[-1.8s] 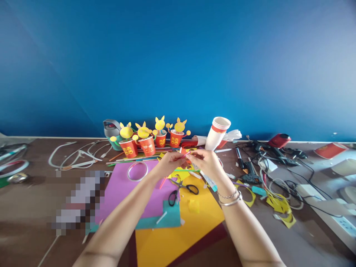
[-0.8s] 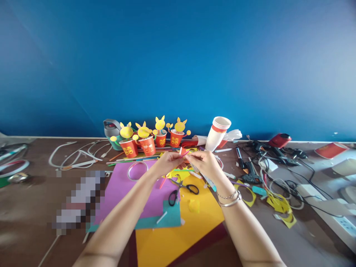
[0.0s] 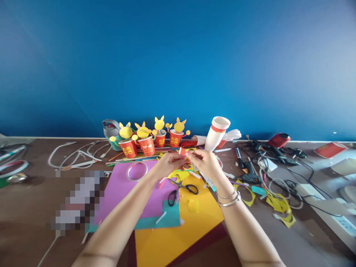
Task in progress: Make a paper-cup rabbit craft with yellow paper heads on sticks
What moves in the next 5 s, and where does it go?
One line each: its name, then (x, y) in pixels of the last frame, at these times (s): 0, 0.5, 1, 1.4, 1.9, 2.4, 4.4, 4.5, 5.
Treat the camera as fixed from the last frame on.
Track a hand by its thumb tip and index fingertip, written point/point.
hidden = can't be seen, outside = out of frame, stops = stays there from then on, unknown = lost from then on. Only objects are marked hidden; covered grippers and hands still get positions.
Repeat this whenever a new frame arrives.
bundle of pink, yellow and white straws: (178, 156) (175, 161) (174, 163) (177, 157) (176, 158) (176, 158) hidden hidden hidden
left hand: (190, 162)/(188, 166) (188, 159)/(183, 165) (185, 154)/(184, 162) (184, 153)/(182, 161) (183, 152)/(180, 161) (184, 154)/(181, 162) (187, 166)/(182, 173) (187, 169)/(180, 176) (187, 169)/(183, 176)
right hand: (186, 153)/(190, 162) (185, 157)/(185, 149) (187, 157)/(182, 148) (187, 153)/(185, 156) (187, 152)/(185, 156) (186, 153)/(185, 158) (190, 153)/(184, 148) (188, 155)/(183, 149) (187, 154)/(186, 146)

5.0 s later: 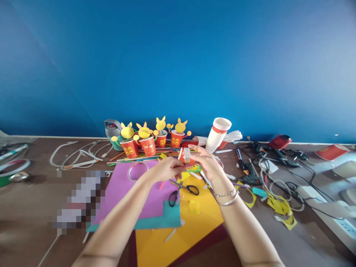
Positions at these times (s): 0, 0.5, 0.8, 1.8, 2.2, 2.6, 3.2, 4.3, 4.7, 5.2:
left hand: (189, 170)/(184, 176) (189, 170)/(183, 177) (189, 169)/(183, 177) (182, 156)/(180, 160) (177, 150)/(179, 154) (177, 145)/(177, 151) (179, 148)/(178, 151) (184, 153)/(181, 154) (182, 150)/(180, 154) (182, 154)/(180, 156)
right hand: (189, 155)/(187, 146) (188, 153)/(189, 146) (187, 153)/(189, 147) (180, 163)/(183, 149) (180, 164)/(182, 153) (183, 163)/(181, 157) (187, 160)/(184, 154) (185, 160)/(182, 155) (186, 160)/(182, 154) (188, 161)/(182, 149)

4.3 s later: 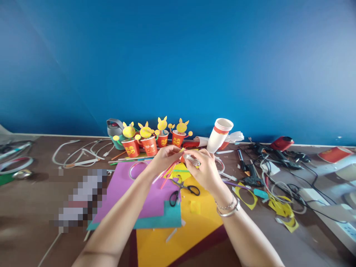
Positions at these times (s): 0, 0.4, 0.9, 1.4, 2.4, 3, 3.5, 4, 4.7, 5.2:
bundle of pink, yellow and white straws: (171, 165) (171, 164) (171, 167) (172, 164) (178, 170) (173, 170) (177, 170) (172, 165) (171, 165) (168, 165)
black-handled scissors: (182, 188) (182, 188) (182, 188) (182, 188) (182, 188) (182, 188) (182, 188) (181, 187) (186, 177) (194, 180)
left hand: (185, 153)/(182, 154) (184, 150)/(182, 154) (184, 154)/(181, 156) (183, 152)/(181, 152) (189, 155)/(187, 156) (185, 152)/(181, 157) (183, 151)/(181, 154) (175, 145)/(173, 149) (172, 144)/(171, 147) (170, 144)/(168, 145)
right hand: (187, 160)/(183, 155) (187, 160)/(183, 154) (189, 161)/(184, 149) (188, 161)/(183, 149) (189, 158)/(188, 154) (185, 159)/(184, 153) (187, 155)/(186, 150) (190, 189)/(186, 188) (191, 175)/(192, 176) (204, 191)/(192, 177)

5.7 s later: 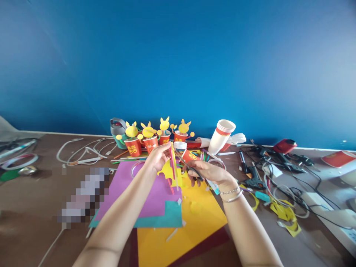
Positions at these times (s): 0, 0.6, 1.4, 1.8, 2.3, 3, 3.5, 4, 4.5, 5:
bundle of pink, yellow and white straws: (174, 164) (182, 162) (183, 161) (170, 156) (175, 163) (183, 169) (184, 169) (190, 157) (190, 158) (196, 179)
black-handled scissors: (189, 168) (187, 162) (186, 162) (193, 172) (186, 184) stops
left hand: (171, 143)/(171, 144) (176, 146)/(176, 147) (176, 148)/(176, 148) (163, 138)/(162, 140) (177, 146)/(172, 142) (187, 153)/(185, 150) (189, 154)/(185, 153) (192, 162)/(187, 158) (189, 158)/(191, 156) (186, 171)/(188, 175)
right hand: (187, 172)/(185, 172) (181, 164)/(184, 167) (178, 164)/(183, 167) (187, 180)/(191, 173) (192, 189)/(188, 180) (180, 165)/(185, 172) (182, 163)/(188, 172) (190, 151)/(189, 157) (192, 150)/(193, 157) (188, 170)/(199, 174)

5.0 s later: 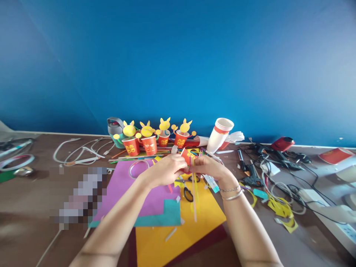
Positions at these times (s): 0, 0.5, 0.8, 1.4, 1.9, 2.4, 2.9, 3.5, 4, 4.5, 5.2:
bundle of pink, yellow and white straws: (194, 178) (193, 167) (192, 161) (189, 167) (188, 163) (181, 159) (183, 157) (182, 157) (183, 157) (180, 153) (180, 154)
left hand: (184, 170)/(186, 174) (182, 157)/(180, 147) (185, 150)/(180, 143) (192, 156)/(190, 155) (188, 151)/(190, 151) (174, 145)/(178, 143) (183, 148)/(184, 148) (182, 147)/(183, 148) (185, 149)/(185, 149) (176, 142)/(174, 142) (178, 143)/(179, 144)
right hand: (186, 169)/(197, 173) (193, 158)/(195, 165) (196, 150)/(192, 154) (185, 165)/(185, 169) (184, 157)/(187, 164) (184, 163)/(179, 160) (189, 152)/(186, 152) (185, 158)/(182, 158) (186, 160)/(181, 161) (191, 152)/(189, 149) (192, 153)/(189, 152)

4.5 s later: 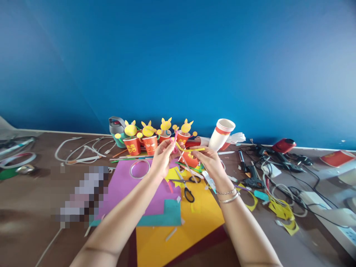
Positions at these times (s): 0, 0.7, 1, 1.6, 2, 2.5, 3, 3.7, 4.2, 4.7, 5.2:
red paper cup: (190, 159) (190, 159) (190, 159) (190, 159) (190, 159) (190, 159) (190, 159) (190, 159) (190, 159) (191, 160) (196, 164)
bundle of pink, yellow and white straws: (181, 154) (181, 154) (183, 156) (188, 154) (190, 154) (188, 152) (188, 153) (187, 154) (211, 150) (226, 146) (222, 153)
left hand: (178, 142)/(176, 142) (180, 143)/(181, 144) (185, 148)/(187, 150) (191, 153)/(194, 153) (191, 151)/(194, 155) (187, 147)/(193, 156) (195, 154)/(195, 160) (199, 159)/(199, 163) (184, 153)/(183, 151) (182, 159)/(185, 159) (182, 168)/(187, 171)
right hand: (193, 152)/(190, 150) (193, 153)/(190, 153) (190, 155)/(188, 156) (190, 155)/(188, 155) (192, 152)/(189, 153) (191, 151)/(191, 155) (191, 152)/(190, 154) (189, 154)/(182, 155) (210, 141)/(206, 142) (226, 136)/(222, 137) (216, 149)/(215, 149)

